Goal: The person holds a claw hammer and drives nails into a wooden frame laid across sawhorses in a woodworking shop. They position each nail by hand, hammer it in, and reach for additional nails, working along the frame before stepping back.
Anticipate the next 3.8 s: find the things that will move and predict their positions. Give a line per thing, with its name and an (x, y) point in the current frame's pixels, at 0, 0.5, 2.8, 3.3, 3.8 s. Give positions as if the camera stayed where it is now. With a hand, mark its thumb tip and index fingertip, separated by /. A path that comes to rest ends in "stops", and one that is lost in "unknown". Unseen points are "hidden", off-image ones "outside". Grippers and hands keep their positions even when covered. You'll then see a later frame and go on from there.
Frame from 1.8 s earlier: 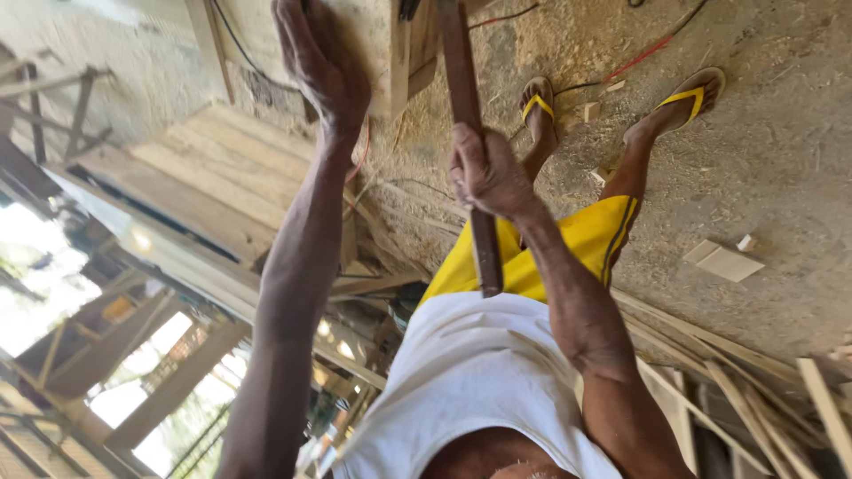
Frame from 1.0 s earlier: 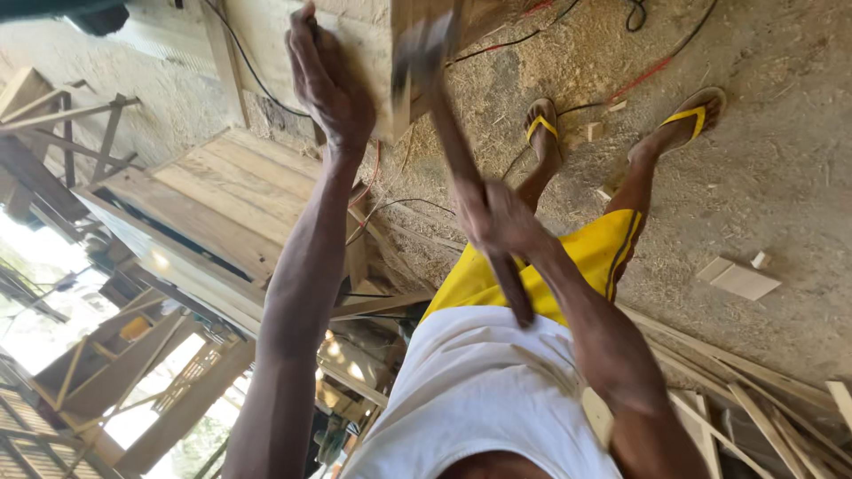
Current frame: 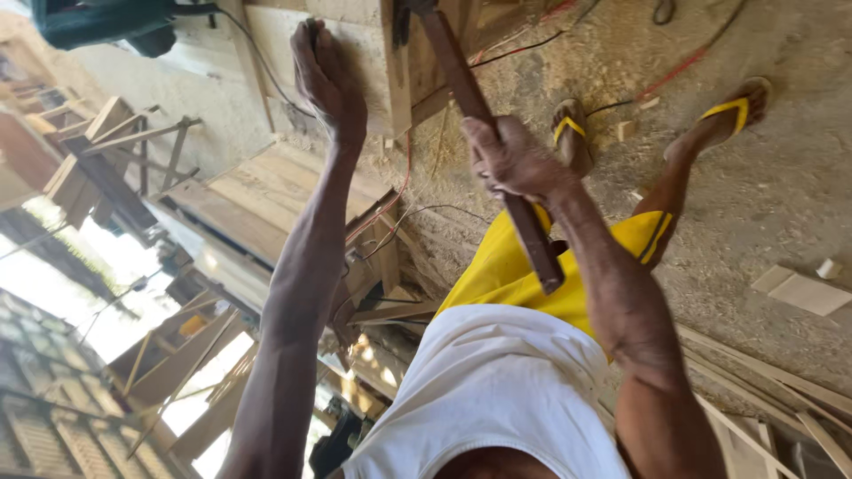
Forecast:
claw hammer with wooden handle: (482, 122) (558, 92) (572, 14) outside (569, 90)
dark metal nail punch: (314, 29) (397, 49) hidden hidden (440, 78)
left hand: (316, 33)/(314, 18) (408, 8)/(408, 13) unknown
right hand: (462, 130)/(476, 168) (538, 124)/(550, 138) (549, 41)/(563, 18) (598, 4)/outside (544, 94)/(565, 45)

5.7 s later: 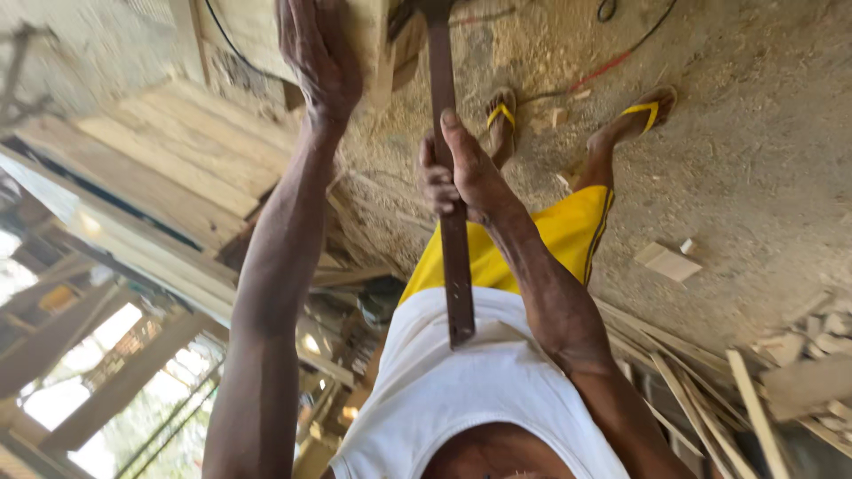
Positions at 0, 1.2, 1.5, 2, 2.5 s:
claw hammer with wooden handle: (447, 146) (452, 127) (440, 125) (409, 136) (427, 129)
right hand: (450, 117)/(428, 163) (418, 140)/(450, 102) (410, 138)/(440, 100) (398, 136)/(429, 93) (402, 137)/(433, 100)

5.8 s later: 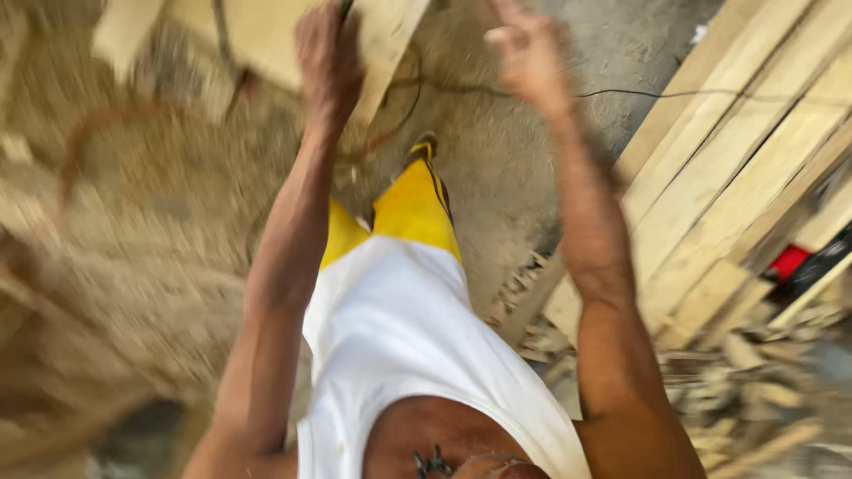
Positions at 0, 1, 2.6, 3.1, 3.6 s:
claw hammer with wooden handle: hidden (618, 61) outside outside outside
dark metal nail punch: (345, 11) outside hidden hidden hidden
left hand: (355, 19)/(355, 4) outside unknown
right hand: (483, 19)/outside (601, 38)/(598, 52) outside outside outside

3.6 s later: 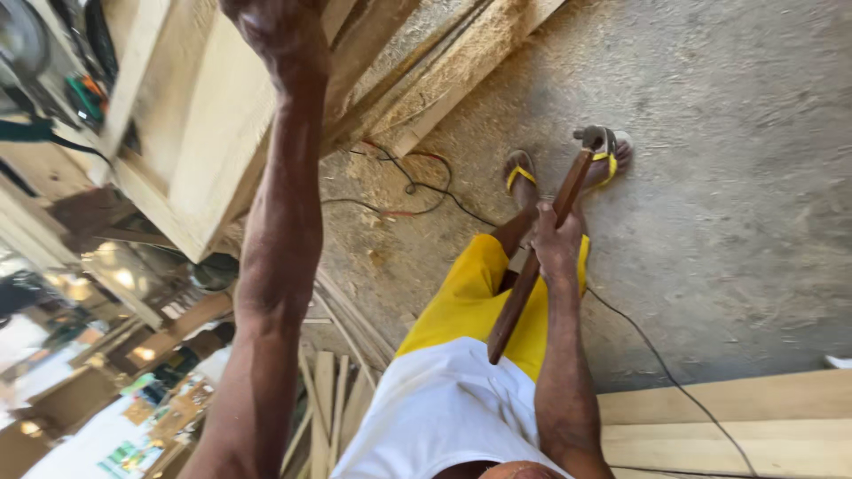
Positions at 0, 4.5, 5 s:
claw hammer with wooden handle: (552, 224) hidden (510, 122)
right hand: (543, 203)/(545, 196) outside (500, 147)/(518, 148)

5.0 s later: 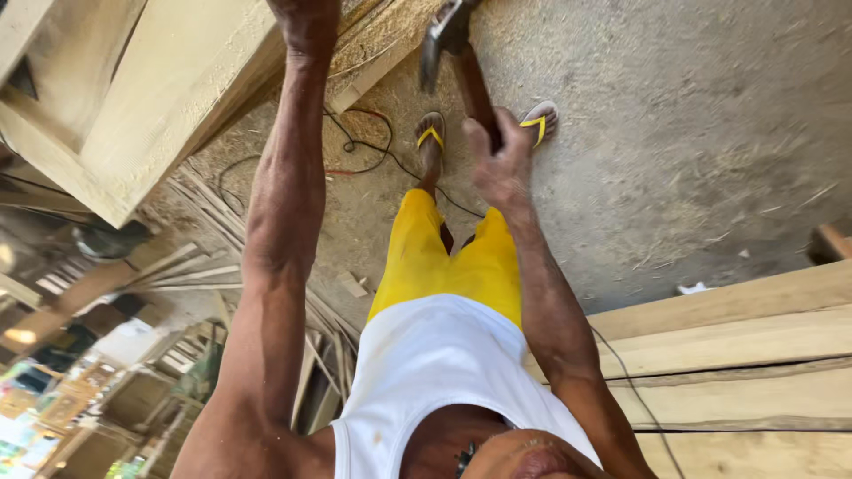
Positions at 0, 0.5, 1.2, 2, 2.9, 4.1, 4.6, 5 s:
claw hammer with wooden handle: (477, 96) (413, 73) (394, 106) (409, 94) (395, 82) (381, 75) (327, 59) (340, 69)
right hand: (470, 120)/(481, 119) (395, 57)/(404, 57) (388, 109)/(365, 88) (408, 98)/(378, 85) (404, 83)/(367, 76) (388, 77)/(354, 85) (334, 53)/(305, 81) (337, 62)/(307, 87)

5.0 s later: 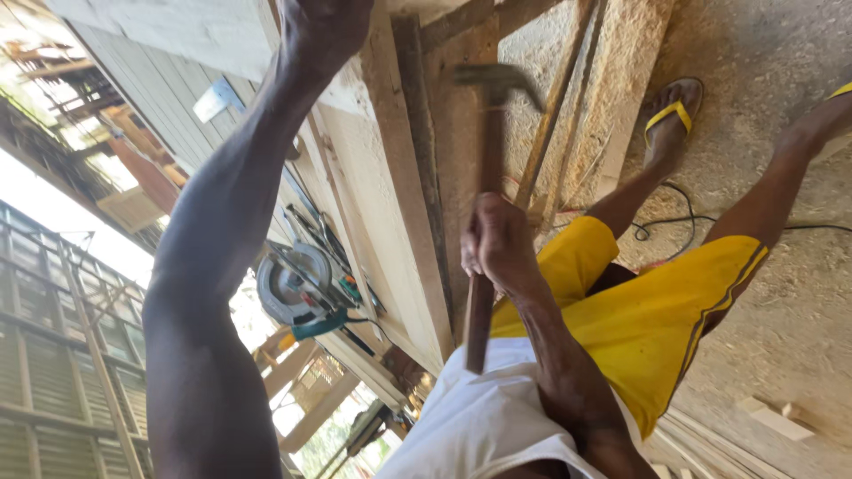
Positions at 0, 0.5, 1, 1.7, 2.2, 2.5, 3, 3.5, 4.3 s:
claw hammer with wooden handle: (489, 197) (453, 212) (492, 195) (534, 182) (547, 177) (549, 196) (587, 177) (542, 196) (569, 189)
dark metal nail punch: hidden hidden hidden (464, 53) (466, 70) (468, 78) (465, 77) (468, 80) (466, 84)
right hand: (481, 194)/(469, 230) (469, 203)/(458, 235) (475, 200)/(464, 233) (527, 179)/(510, 216) (541, 176)/(519, 211) (549, 189)/(534, 227) (563, 181)/(544, 216) (536, 191)/(525, 225) (536, 197)/(527, 223)

